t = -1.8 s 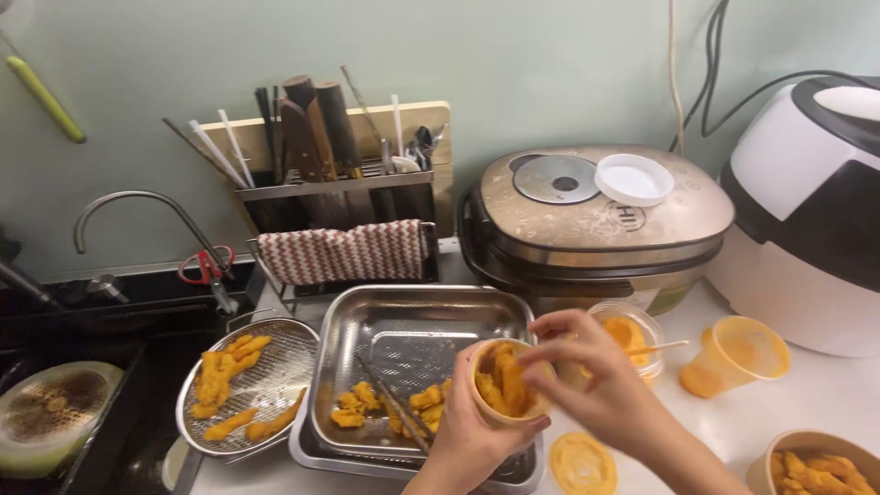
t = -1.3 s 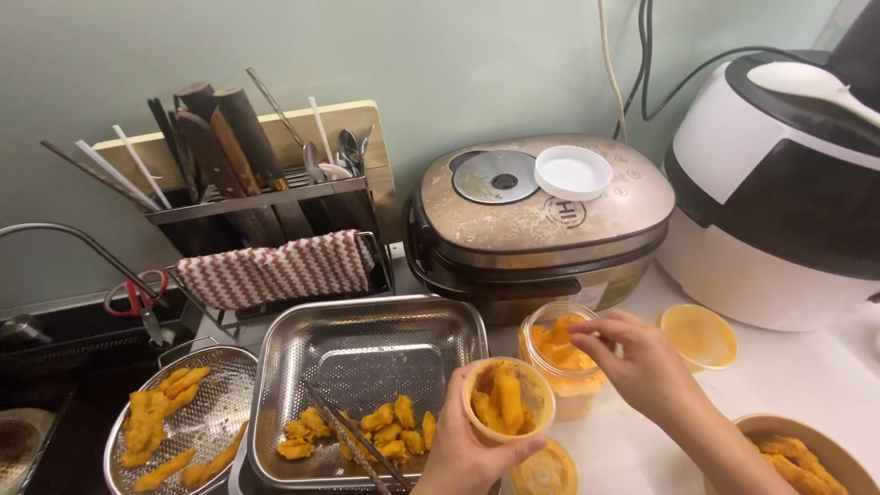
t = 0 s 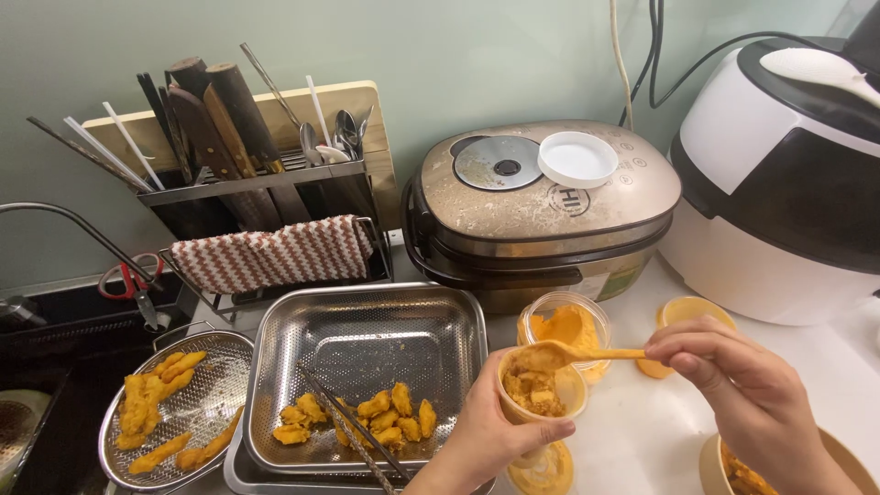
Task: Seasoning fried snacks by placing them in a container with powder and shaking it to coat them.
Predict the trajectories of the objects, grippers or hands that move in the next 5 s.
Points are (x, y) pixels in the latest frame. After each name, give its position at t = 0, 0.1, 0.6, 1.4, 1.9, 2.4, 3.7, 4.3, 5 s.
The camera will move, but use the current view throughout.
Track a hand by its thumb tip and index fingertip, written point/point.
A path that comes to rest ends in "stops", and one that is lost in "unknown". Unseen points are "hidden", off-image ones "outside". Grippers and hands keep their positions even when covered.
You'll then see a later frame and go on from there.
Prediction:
clear plastic cup of fried snacks: (540, 388) (539, 387) (535, 388) (534, 402) (539, 397) (526, 382) outside outside outside
round powder-coated cup lid: (539, 469) (539, 469) (539, 469) (539, 469) (539, 469) (539, 469) (470, 409) outside outside
long powder-coated plastic spoon: (594, 355) (596, 357) (602, 358) (595, 326) (613, 325) (606, 366) (578, 345) stops
left hand: (572, 427)/(540, 359) (572, 427)/(539, 359) (566, 425)/(537, 356) (560, 443)/(535, 371) (569, 436)/(539, 366) (554, 418)/(530, 354) outside outside outside
right hand: (680, 359)/(657, 358) (684, 364)/(661, 362) (684, 362)/(668, 357) (619, 318)/(609, 310) (679, 309)/(654, 311) (693, 363)/(675, 365) (505, 438)/(513, 411) outside/(349, 481) (342, 476)/(338, 476)

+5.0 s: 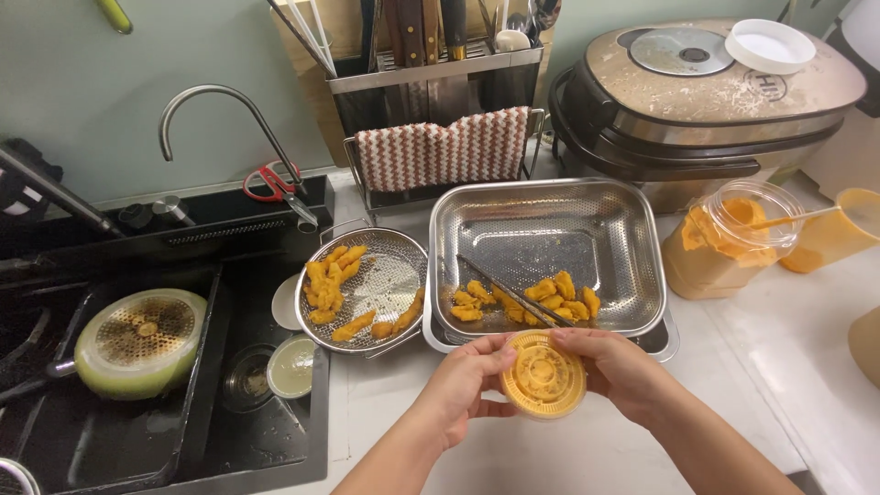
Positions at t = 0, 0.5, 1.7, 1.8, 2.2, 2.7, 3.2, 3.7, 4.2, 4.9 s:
clear plastic cup of fried snacks: (540, 380) (534, 377) (600, 275) (683, 217) (607, 272) (599, 260) (592, 259) (595, 251) (591, 253) (583, 256)
round powder-coated cup lid: (543, 373) (536, 370) (645, 225) (755, 181) (648, 221) (637, 209) (629, 211) (632, 200) (628, 203) (616, 205)
left hand: (513, 350)/(524, 344) (499, 354)/(512, 356) (460, 259)/(522, 243) (458, 261)/(516, 243) (481, 252)/(544, 240) (480, 243)/(542, 231) (479, 247)/(537, 235) (484, 240)/(538, 232) (490, 239)/(544, 232) (492, 241)/(537, 237)
right hand: (562, 333)/(542, 339) (559, 353)/(547, 352) (629, 272)/(623, 232) (736, 214)/(694, 188) (652, 251)/(637, 226) (642, 238)/(625, 214) (632, 239)/(617, 215) (638, 229)/(623, 204) (633, 236)/(623, 206) (647, 217)/(639, 196)

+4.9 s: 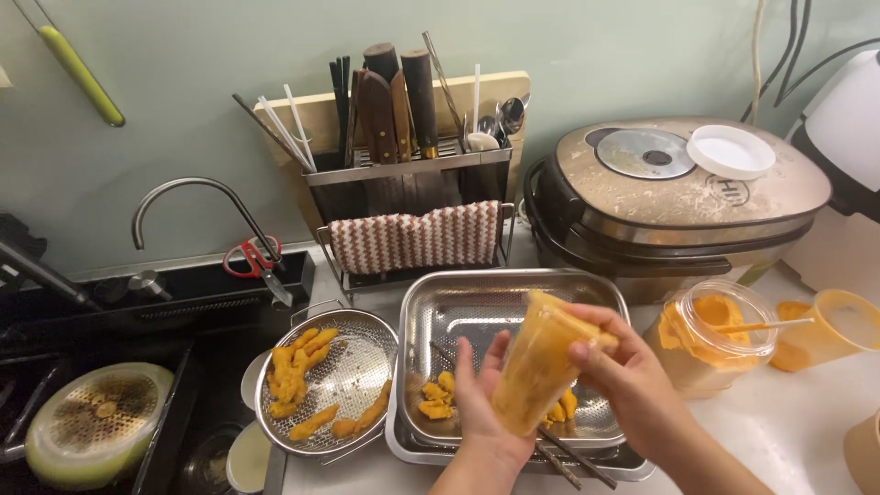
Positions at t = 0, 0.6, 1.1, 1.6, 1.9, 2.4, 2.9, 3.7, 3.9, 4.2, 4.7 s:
clear plastic cup of fried snacks: (545, 364) (583, 324) (586, 322) (574, 330) (555, 359) (606, 328) (592, 325) (551, 366) (572, 335) (550, 368) (554, 371)
round powder-coated cup lid: (572, 319) (627, 281) (631, 281) (610, 297) (591, 323) (648, 292) (636, 283) (573, 321) (608, 289) (577, 329) (581, 327)
left hand: (454, 341)/(500, 338) (456, 342)/(498, 343) (460, 346)/(497, 348) (545, 372)/(496, 330) (506, 353)/(548, 363) (442, 354)/(500, 339) (443, 348)/(502, 335) (452, 347)/(510, 339) (450, 347)/(505, 338) (452, 345)/(503, 341) (462, 342)/(511, 340)
right hand: (605, 330)/(601, 303) (610, 328)/(606, 296) (621, 318)/(605, 290) (616, 314)/(602, 295) (595, 358)/(594, 284) (649, 333)/(626, 311) (649, 314)/(622, 289) (610, 331)/(606, 299) (639, 316)/(616, 296) (598, 347)/(597, 316) (593, 352)/(579, 323)

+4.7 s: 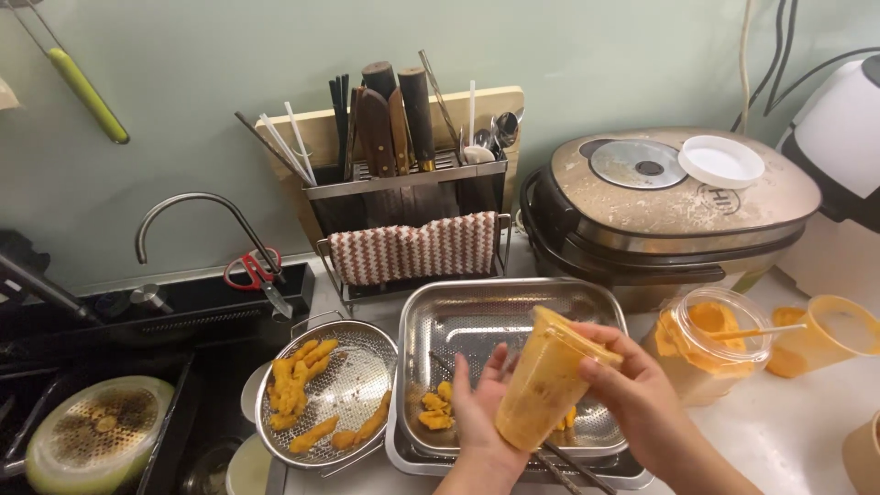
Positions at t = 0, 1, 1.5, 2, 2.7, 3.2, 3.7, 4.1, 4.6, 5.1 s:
clear plastic cup of fried snacks: (550, 380) (550, 370) (568, 363) (579, 343) (560, 362) (580, 350) (558, 370) (590, 341) (588, 342) (576, 351)
round powder-coated cup lid: (576, 336) (577, 331) (602, 323) (619, 303) (599, 328) (622, 307) (594, 320) (632, 305) (630, 302) (619, 308)
left hand: (459, 352)/(507, 349) (453, 366)/(504, 357) (447, 355)/(499, 348) (451, 357)/(500, 356) (510, 354)/(556, 359) (447, 358)/(504, 345) (447, 360)/(504, 349) (455, 360)/(504, 355) stops
right hand: (589, 360)/(575, 331) (573, 372)/(569, 333) (597, 367)/(592, 330) (607, 346)/(599, 318) (610, 363)/(603, 297) (645, 337)/(613, 309) (633, 337)/(615, 316) (626, 339)/(607, 311) (648, 331)/(623, 312) (645, 333)/(621, 318)

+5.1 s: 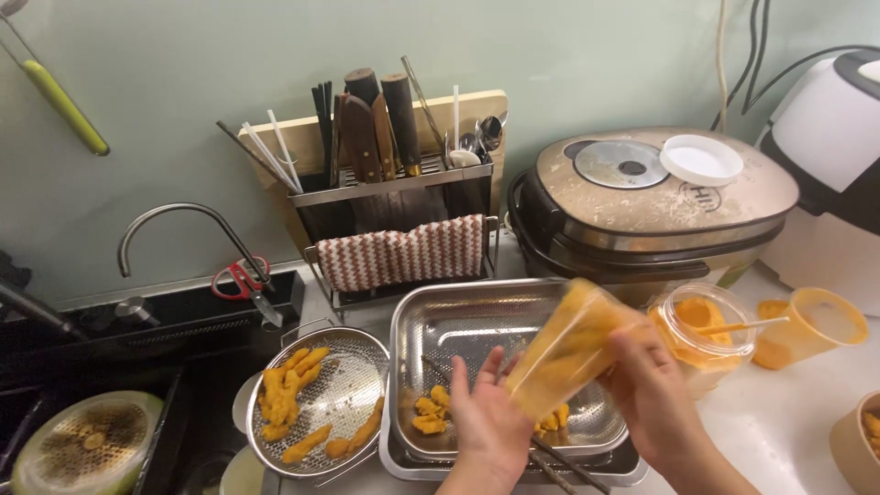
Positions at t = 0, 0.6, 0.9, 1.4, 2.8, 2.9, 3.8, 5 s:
clear plastic cup of fried snacks: (567, 351) (549, 384) (570, 349) (552, 363) (595, 342) (550, 389) (588, 340) (575, 360)
round powder-coated cup lid: (606, 307) (575, 340) (609, 307) (576, 325) (639, 305) (580, 344) (629, 301) (614, 315)
left hand: (452, 362)/(498, 356) (461, 359)/(501, 358) (461, 358)/(497, 359) (552, 399)/(518, 345) (444, 370)/(503, 357) (445, 366)/(507, 357) (444, 368)/(497, 360) (462, 360)/(506, 360)
right hand: (632, 331)/(609, 316) (586, 364)/(575, 337) (599, 342)/(585, 323) (597, 339)/(575, 320) (637, 340)/(603, 318) (614, 349)/(600, 328) (627, 334)/(604, 313) (602, 354)/(590, 326)

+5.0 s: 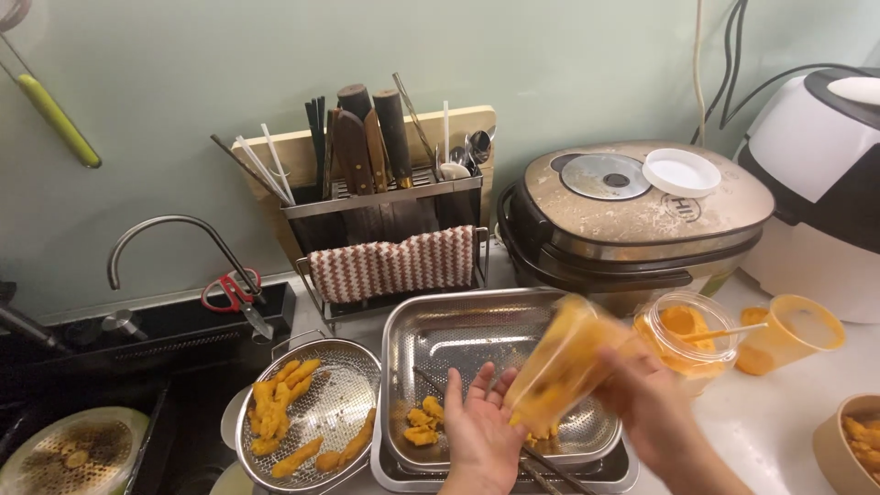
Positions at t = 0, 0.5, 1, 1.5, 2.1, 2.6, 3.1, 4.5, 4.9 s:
clear plastic cup of fried snacks: (564, 366) (556, 367) (581, 360) (575, 364) (545, 393) (547, 391) (549, 381) (550, 395) (560, 373)
round powder-coated cup lid: (601, 322) (592, 330) (624, 321) (615, 321) (578, 351) (580, 349) (575, 346) (583, 352) (597, 326)
left hand: (453, 368)/(497, 368) (515, 372)/(545, 368) (437, 374)/(494, 359) (443, 374)/(502, 363) (455, 369)/(506, 372) (465, 365)/(507, 369) (523, 378)/(512, 365) (454, 372)/(510, 370) (456, 369)/(508, 364)
right hand: (590, 359)/(579, 333) (602, 363)/(606, 305) (631, 355)/(597, 327) (638, 341)/(607, 317) (581, 376)/(570, 345) (583, 368)/(573, 346) (585, 358)/(573, 334) (588, 377)/(580, 345) (625, 349)/(605, 343)

